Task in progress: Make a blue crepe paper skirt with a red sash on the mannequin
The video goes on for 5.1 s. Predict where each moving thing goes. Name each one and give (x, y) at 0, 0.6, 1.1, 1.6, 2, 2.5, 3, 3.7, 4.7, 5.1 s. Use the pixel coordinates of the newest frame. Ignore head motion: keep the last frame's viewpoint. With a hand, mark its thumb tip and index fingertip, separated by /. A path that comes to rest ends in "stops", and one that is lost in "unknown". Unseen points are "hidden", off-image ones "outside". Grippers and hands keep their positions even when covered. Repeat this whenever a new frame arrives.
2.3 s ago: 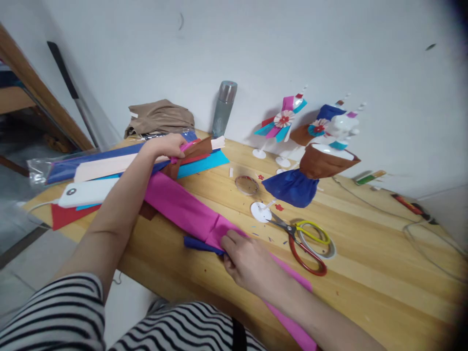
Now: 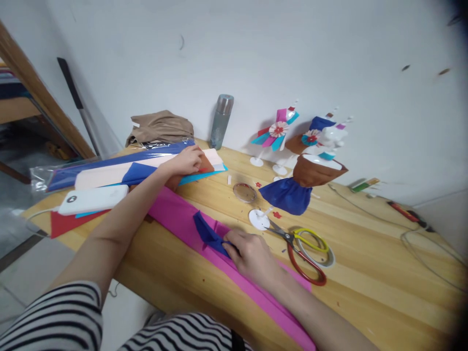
blue crepe paper scrap: (211, 237) (224, 240) stops
red crepe paper strip: hidden (242, 213) (266, 217) (270, 217) (273, 212) (279, 215) (287, 217) (279, 181) (243, 169) (244, 174)
scissors with red and yellow handles: (291, 238) (291, 238) (291, 238) (291, 238) (291, 238) (291, 238) (291, 238) (296, 241) (328, 274) (290, 218)
white tape roll: (317, 252) (317, 252) (317, 252) (317, 252) (317, 252) (317, 252) (317, 252) (317, 252) (335, 310) (271, 283)
left hand: (198, 168)/(194, 173) (262, 210)/(249, 210) (270, 218)/(249, 219) (258, 218)/(249, 216) (252, 212)/(240, 208) (245, 212)/(241, 211) (244, 225)/(238, 227) (267, 201)/(259, 208) (249, 179)/(248, 177) (253, 182)/(244, 182)
right hand: (226, 242)/(226, 251) (264, 217)/(262, 206) (290, 212)/(287, 210) (276, 213)/(278, 210) (288, 211)/(290, 210) (286, 217)/(297, 224) (315, 211)/(321, 217) (313, 238)/(310, 242) (340, 265)/(318, 237) (294, 257)/(283, 212)

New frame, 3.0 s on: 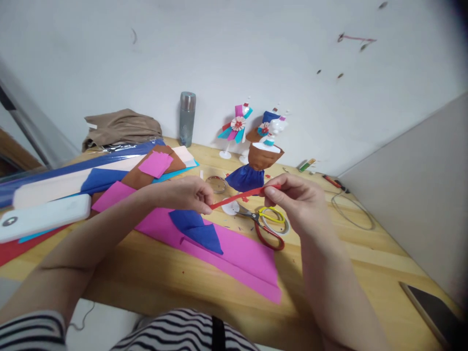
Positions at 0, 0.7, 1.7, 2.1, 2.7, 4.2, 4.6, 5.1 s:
red crepe paper strip: (238, 196) (229, 166) (207, 162) (208, 165) (264, 237) (299, 344) (288, 309) (246, 226)
scissors with red and yellow handles: (258, 216) (259, 218) (277, 238) (245, 198) (279, 183) (294, 221) (281, 262) (335, 235)
white tape roll: (276, 221) (276, 221) (283, 263) (234, 255) (247, 233) (258, 283) (272, 281) (300, 226)
left hand: (211, 212)/(207, 215) (226, 187)/(221, 195) (212, 171)/(212, 169) (215, 173)/(208, 173) (241, 272)/(233, 267) outside/(229, 332) (238, 327)/(229, 315) (236, 250)/(238, 247)
right hand: (262, 188)/(267, 193) (270, 213)/(269, 217) (284, 228)/(271, 210) (251, 230)/(241, 194) (277, 215)/(272, 177) (286, 225)/(270, 205) (273, 267)/(251, 223) (315, 233)/(316, 216)

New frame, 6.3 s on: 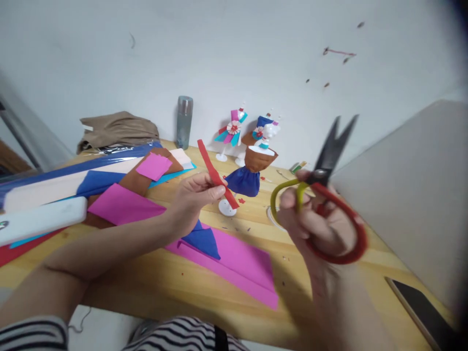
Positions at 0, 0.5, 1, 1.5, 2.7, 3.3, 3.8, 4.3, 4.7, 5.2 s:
red crepe paper strip: (216, 178) (215, 178) (207, 207) (224, 219) (231, 220) (234, 215) (246, 208) (238, 211) (222, 180) (220, 185)
scissors with red and yellow handles: (317, 181) (254, 198) (270, 192) (261, 193) (266, 190) (273, 185) (295, 181) (279, 186) (271, 189) (244, 200)
left hand: (226, 189)/(225, 186) (227, 191)/(225, 192) (219, 191)/(223, 195) (225, 204)/(232, 201) (235, 235)/(227, 230) (231, 234)/(227, 230) (227, 241)/(226, 236) (226, 230)/(230, 222) (227, 192)/(220, 199) (226, 194)/(226, 186)
right hand: (297, 207)/(299, 178) (226, 205)/(244, 189) (245, 191)/(262, 183) (232, 202)/(249, 189) (239, 195)/(252, 181) (246, 192)/(258, 178) (263, 184)/(280, 172) (251, 192)/(262, 180) (248, 190)/(255, 182) (219, 204)/(232, 192)

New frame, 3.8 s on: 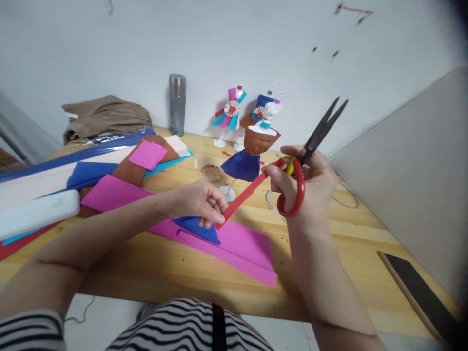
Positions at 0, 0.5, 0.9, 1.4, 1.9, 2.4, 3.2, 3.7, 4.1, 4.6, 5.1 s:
red crepe paper strip: (246, 193) (238, 196) (219, 164) (218, 170) (209, 158) (205, 155) (205, 157) (205, 157) (205, 158) (206, 158) (210, 161)
scissors with red and yellow handles: (300, 161) (282, 167) (273, 171) (243, 185) (232, 186) (221, 192) stops
left hand: (227, 227)/(226, 222) (225, 216)/(230, 208) (225, 177)/(218, 185) (224, 179)/(225, 171) (213, 166)/(215, 149) (209, 162)/(209, 148) (210, 165)/(209, 152) (210, 165)/(208, 151) (210, 165)/(209, 152) (212, 167)/(210, 152) (213, 170)/(213, 151)
right hand: (264, 166)/(283, 152) (251, 175)/(263, 162) (248, 173)/(255, 164) (217, 190)/(231, 177) (230, 193)/(217, 180) (214, 201)/(205, 191) (209, 198)/(206, 190) unknown

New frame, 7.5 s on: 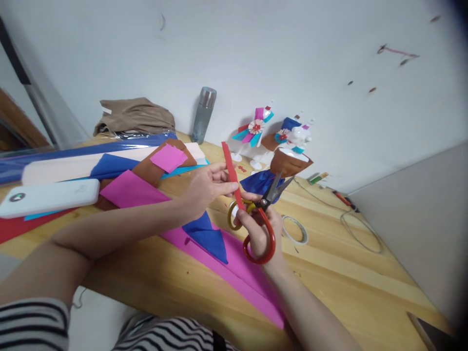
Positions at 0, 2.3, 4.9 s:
scissors with red and yellow handles: (262, 206) (237, 213) (240, 211)
left hand: (240, 185)/(239, 174) (228, 161)/(223, 166) (233, 181)/(238, 165)
right hand: (238, 209)/(242, 197) (224, 215)/(219, 209) (228, 211)/(220, 194)

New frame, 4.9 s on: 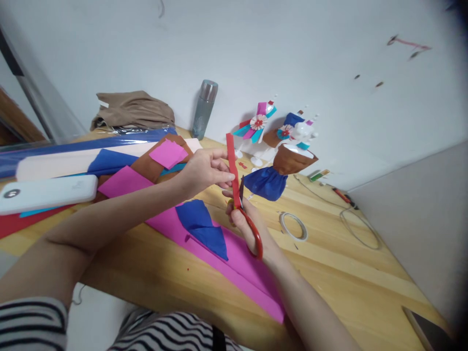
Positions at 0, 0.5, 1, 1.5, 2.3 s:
left hand: (235, 178)/(240, 161) (233, 181)/(236, 172) (233, 181)/(239, 166) (233, 180)/(239, 163) (236, 179)/(239, 168)

